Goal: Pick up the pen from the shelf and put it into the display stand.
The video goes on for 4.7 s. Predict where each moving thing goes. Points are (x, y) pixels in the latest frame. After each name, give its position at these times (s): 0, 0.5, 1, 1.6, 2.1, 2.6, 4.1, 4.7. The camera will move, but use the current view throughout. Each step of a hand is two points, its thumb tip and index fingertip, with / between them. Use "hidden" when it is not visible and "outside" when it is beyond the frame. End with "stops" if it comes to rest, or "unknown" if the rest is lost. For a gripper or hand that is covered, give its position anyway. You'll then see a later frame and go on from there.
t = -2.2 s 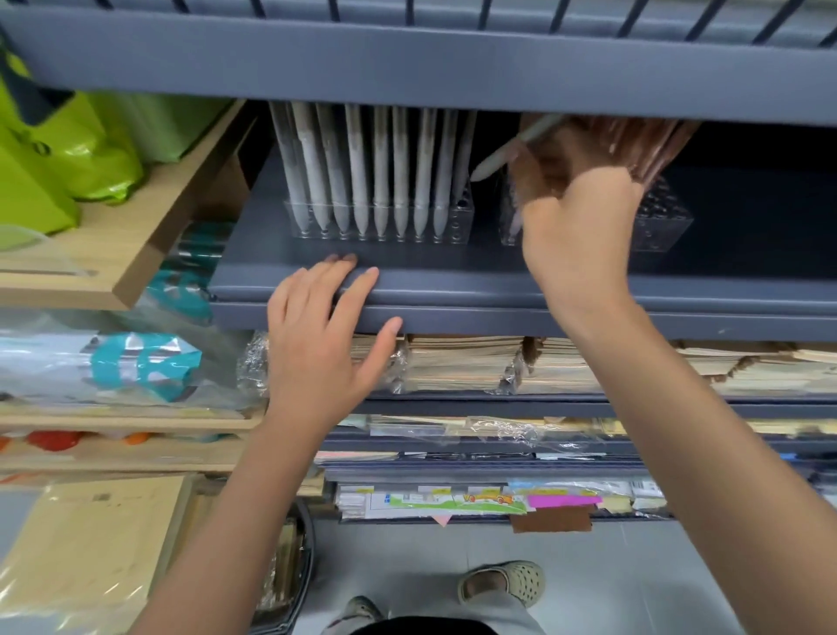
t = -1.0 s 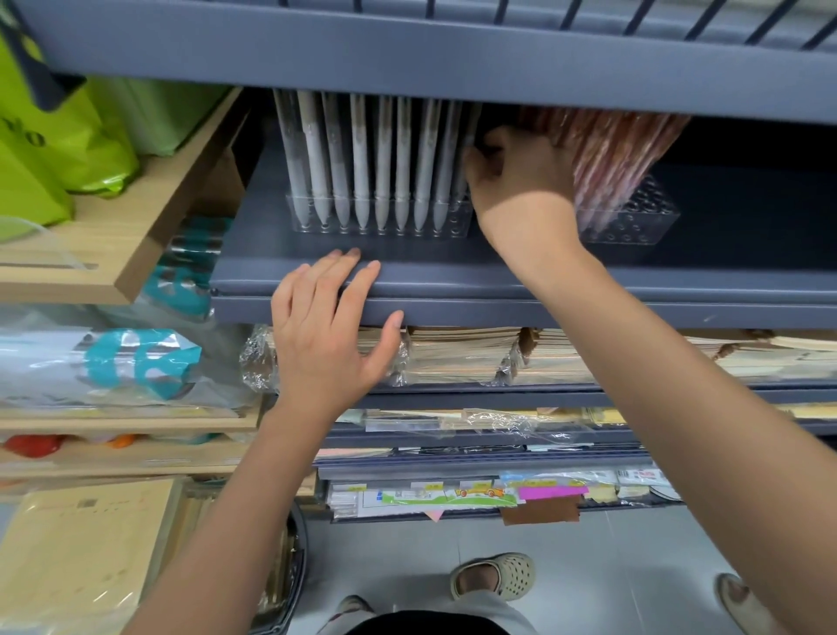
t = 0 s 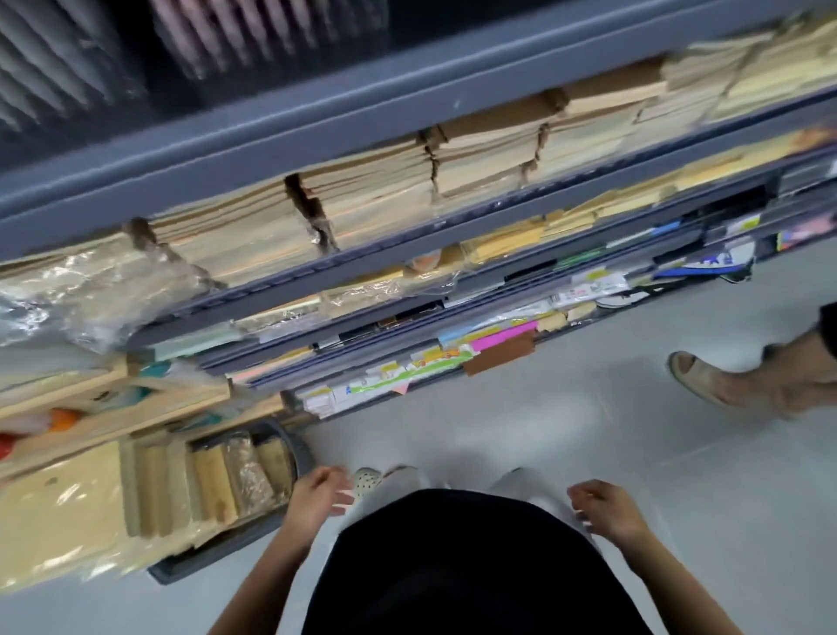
left hand: (339, 477)/(347, 481) (484, 412)/(495, 416) outside/(828, 74) outside outside outside outside outside
right hand: (569, 498)/(568, 506) (740, 441)/(733, 444) outside outside outside outside outside outside

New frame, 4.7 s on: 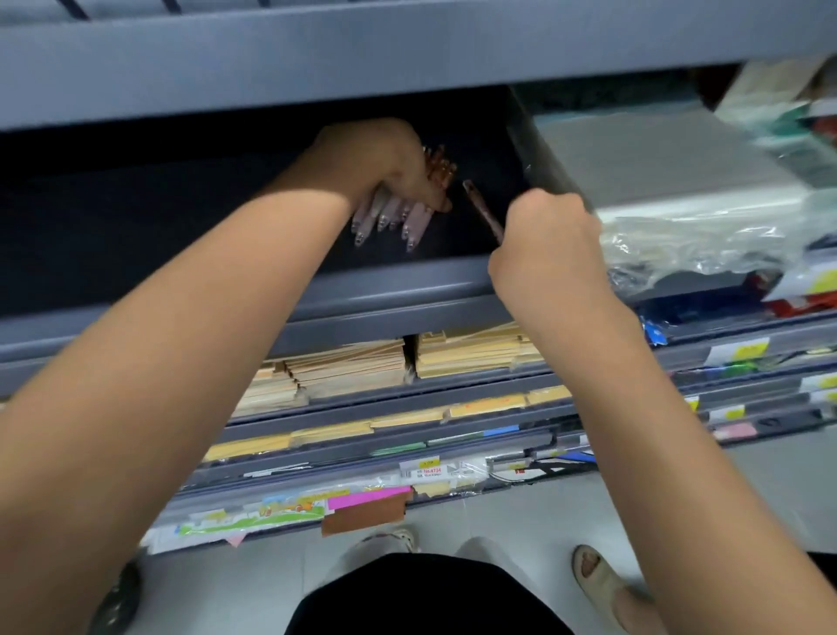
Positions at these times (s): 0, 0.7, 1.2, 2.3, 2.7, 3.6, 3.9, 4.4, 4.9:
bunch of pink pens: (405, 203) (402, 179) (150, 328) outside outside outside outside outside outside
pink pen: (488, 217) (491, 225) (331, 294) outside outside hidden hidden hidden hidden
gray pen: hidden (405, 150) (134, 286) outside outside outside outside outside outside
left hand: (455, 210)/(396, 231) (388, 203)/(375, 190) (226, 349)/(222, 323) outside outside outside outside outside outside
right hand: (520, 246)/(517, 234) (488, 262)/(487, 281) (322, 372)/(325, 372) outside outside outside outside outside outside

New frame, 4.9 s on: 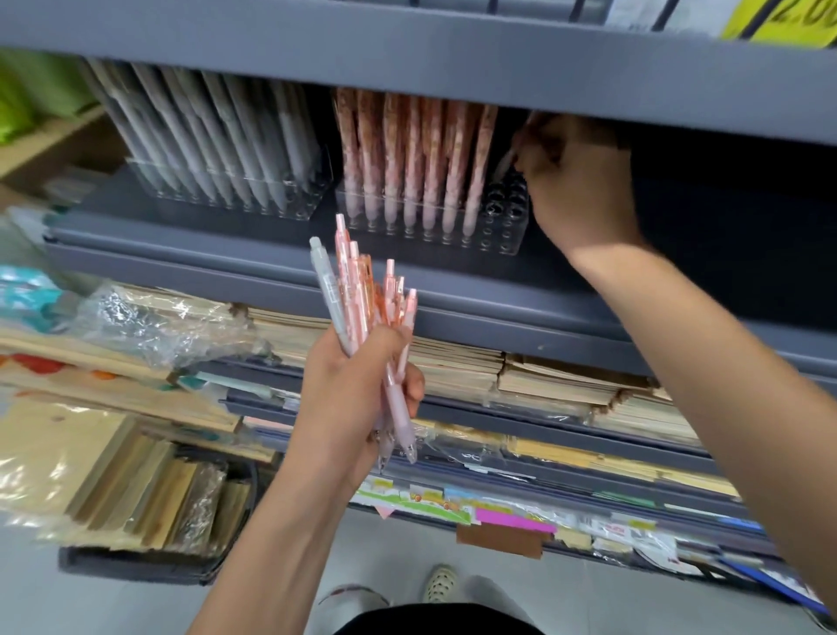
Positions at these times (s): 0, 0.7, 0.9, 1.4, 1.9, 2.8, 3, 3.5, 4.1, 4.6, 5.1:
bunch of pink pens: (373, 327) (366, 323) (385, 321) (406, 323) (394, 323) (411, 328) (418, 327) (424, 326) (417, 327) (397, 326) (363, 331)
pink pen: (405, 340) (406, 339) (432, 335) (494, 278) (573, 154) (506, 163) (502, 162) (526, 156) (526, 156) (526, 156) hidden
pink pen: hidden (390, 305) (414, 305) (435, 312) (422, 318) (447, 319) (456, 318) (470, 319) (501, 277) (549, 159) (502, 165)
gray pen: (331, 299) (321, 294) (344, 289) (370, 294) (357, 297) (371, 304) (378, 303) (383, 302) (378, 305) (364, 305) (324, 320)
left hand: (406, 333)/(403, 322) (411, 321)/(403, 308) (433, 321)/(427, 308) (452, 323)/(448, 325) (436, 315)/(426, 308) (457, 318)/(449, 313) (465, 318)/(468, 317) (469, 321)/(467, 314) (460, 321)/(472, 323) (425, 308)/(437, 327) (399, 320)/(402, 336)
right hand: (527, 134)/(523, 137) (529, 168)/(510, 171) (449, 270)/(450, 282) (521, 220)/(517, 218) (579, 148)/(589, 146) (503, 144)/(514, 143) (499, 145)/(509, 142) (487, 268)/(483, 267) (507, 269)/(507, 248) (556, 150)/(571, 148) (500, 159)/(509, 149)

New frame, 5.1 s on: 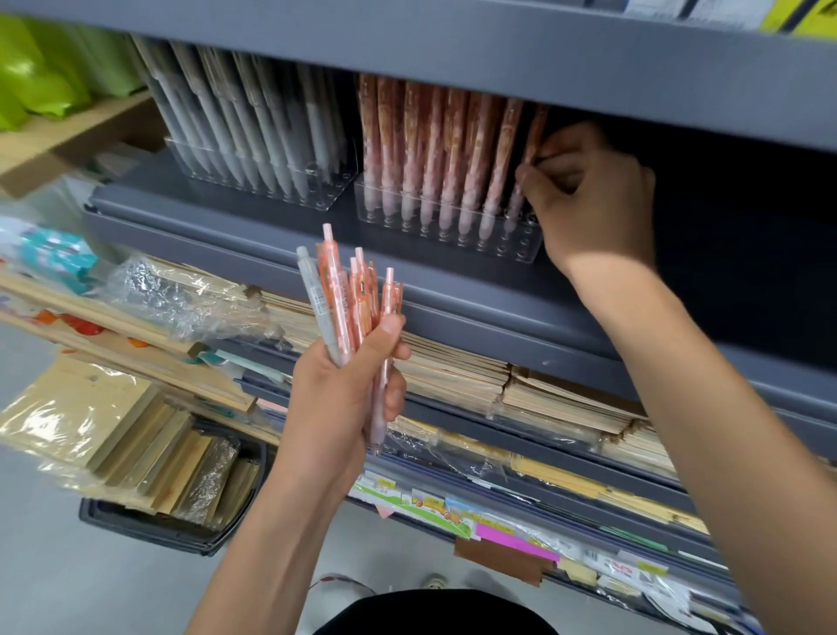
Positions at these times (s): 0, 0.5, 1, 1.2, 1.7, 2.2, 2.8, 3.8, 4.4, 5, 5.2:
bunch of pink pens: (358, 325) (389, 311) (407, 316) (405, 312) (372, 316) (300, 286) (286, 277) (409, 309) (410, 327) (447, 340) (457, 335)
pink pen: (386, 347) (429, 348) (501, 270) (544, 225) (545, 169) (525, 182) stops
pink pen: hidden hidden (422, 313) (419, 310) (396, 327) (331, 297) (308, 302) (559, 165) stops
pink pen: hidden hidden (396, 304) (395, 305) (359, 304) (279, 267) (258, 258) (405, 302) (412, 313) (515, 307) (526, 294)
pink pen: hidden hidden hidden hidden hidden hidden hidden hidden (428, 327) (464, 331) (473, 330)
pink pen: hidden hidden hidden hidden hidden hidden (292, 285) (393, 316) (387, 332) (435, 348) (444, 345)
gray pen: (320, 309) (354, 303) (371, 312) (371, 309) (336, 308) (271, 270) (259, 264) (372, 301) (362, 313) (408, 331) (412, 330)
left hand: (395, 317)/(398, 334) (426, 321)/(445, 334) (440, 334)/(444, 357) (433, 326)/(443, 326) (395, 324)/(405, 340) (326, 297)/(330, 310) (305, 303)/(319, 312) (421, 324)/(438, 319) (420, 328)/(438, 363) (462, 344)/(474, 373) (468, 344)/(477, 372)
right hand: (522, 163)/(533, 154) (462, 279)/(458, 281) (528, 237)/(523, 224) (527, 237)/(529, 217) (536, 169)/(547, 168) (519, 171)/(547, 167) (323, 255)/(328, 266) (590, 138)/(575, 144) (577, 179)/(572, 183) (547, 257)/(538, 255) (523, 293)/(518, 288)

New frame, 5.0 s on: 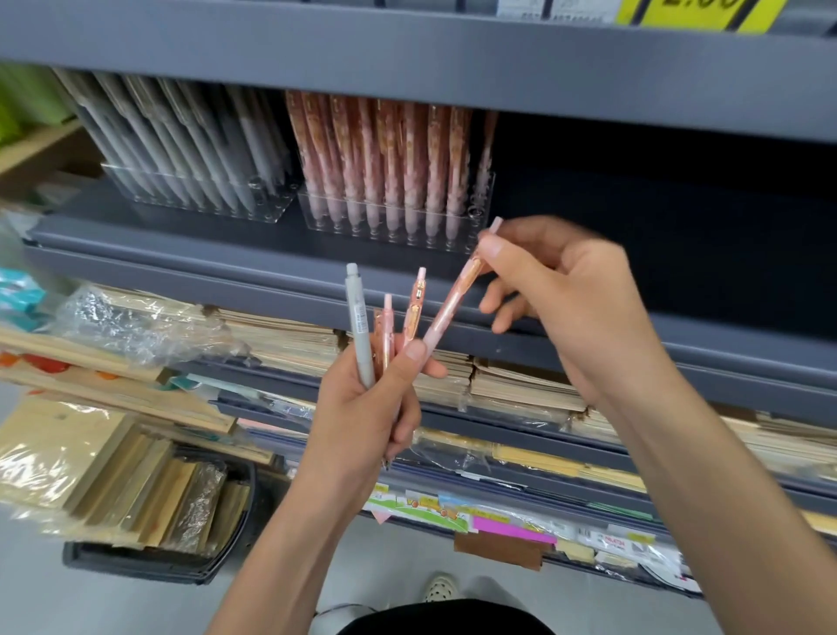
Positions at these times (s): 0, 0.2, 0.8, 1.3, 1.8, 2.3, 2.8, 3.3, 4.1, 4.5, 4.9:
bunch of pink pens: (399, 338) (407, 332) (378, 344) (371, 346) (365, 341) (388, 336) hidden hidden hidden hidden hidden
pink pen: (454, 299) (462, 286) (489, 144) (497, 157) (483, 164) (482, 157) (482, 157) hidden hidden hidden hidden
pink pen: (411, 327) (419, 326) (392, 348) (387, 346) (384, 332) (432, 314) (528, 154) (483, 174) (483, 166) stops
pink pen: (387, 347) (395, 343) (360, 351) (355, 355) (351, 346) (388, 341) (364, 337) (363, 340) (412, 329) (439, 292) (533, 181)
gray pen: (360, 333) (363, 331) (337, 341) (326, 346) (318, 330) (357, 322) (332, 322) (330, 328) (363, 316) stops
left hand: (413, 341)/(429, 367) (417, 339)/(431, 365) (385, 351)/(402, 371) (374, 353)/(385, 379) (369, 355)/(391, 355) (411, 343)/(428, 328) (373, 329)/(405, 307) (376, 341)/(380, 376) (407, 341)/(419, 346) (412, 339)/(429, 340) (373, 310)/(398, 343)
right hand: (482, 248)/(476, 247) (465, 285)/(460, 281) (499, 122)/(503, 140) (520, 129)/(521, 123) (487, 159)/(493, 153) (448, 276)/(446, 275) (584, 126)/(574, 127) (490, 124)/(502, 114) (420, 257)/(430, 281) (471, 228)/(457, 225) (546, 182)/(546, 167)

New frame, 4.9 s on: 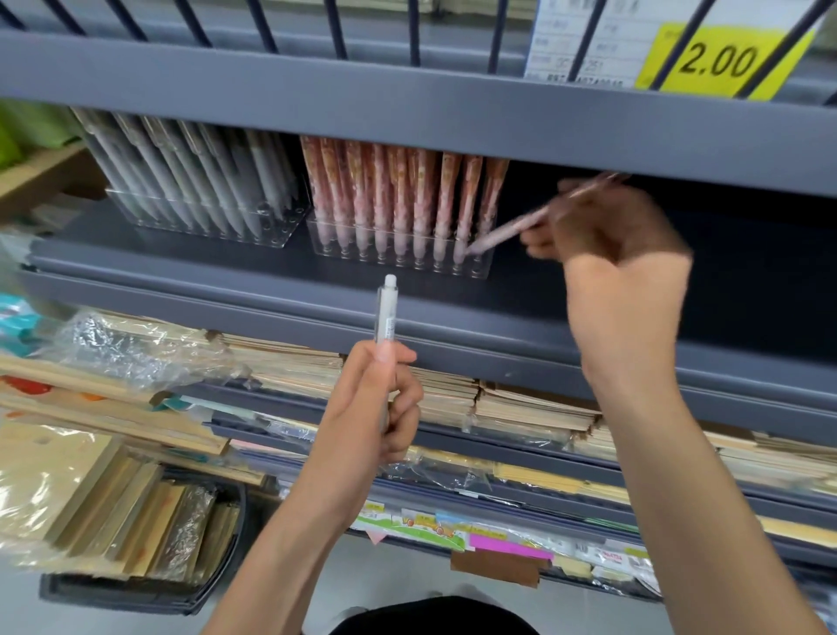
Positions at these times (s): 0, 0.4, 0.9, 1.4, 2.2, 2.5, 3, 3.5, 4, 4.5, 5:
pink pen: (543, 213) (495, 209) (492, 215) (448, 203) (448, 203) (448, 203) (448, 203) hidden hidden hidden hidden
gray pen: (385, 343) (336, 338) (274, 335) (198, 311) (250, 165) stops
left hand: (392, 340)/(412, 370) (332, 341)/(370, 355) (265, 353)/(301, 333) (186, 347)/(191, 320) (112, 202)/(106, 179) (113, 201)/(120, 183) (105, 190)/(119, 181) (108, 177)/(102, 173) (112, 179)/(110, 175) (109, 174)/(117, 174) (115, 172)/(121, 171)
right hand: (556, 216)/(558, 203) (498, 189)/(500, 186) (493, 208)/(520, 171) (202, 294)/(206, 285) (251, 179)/(255, 175) (241, 166)/(263, 158) (256, 187)/(270, 183) (258, 194)/(281, 193) (253, 195)/(278, 195) stops

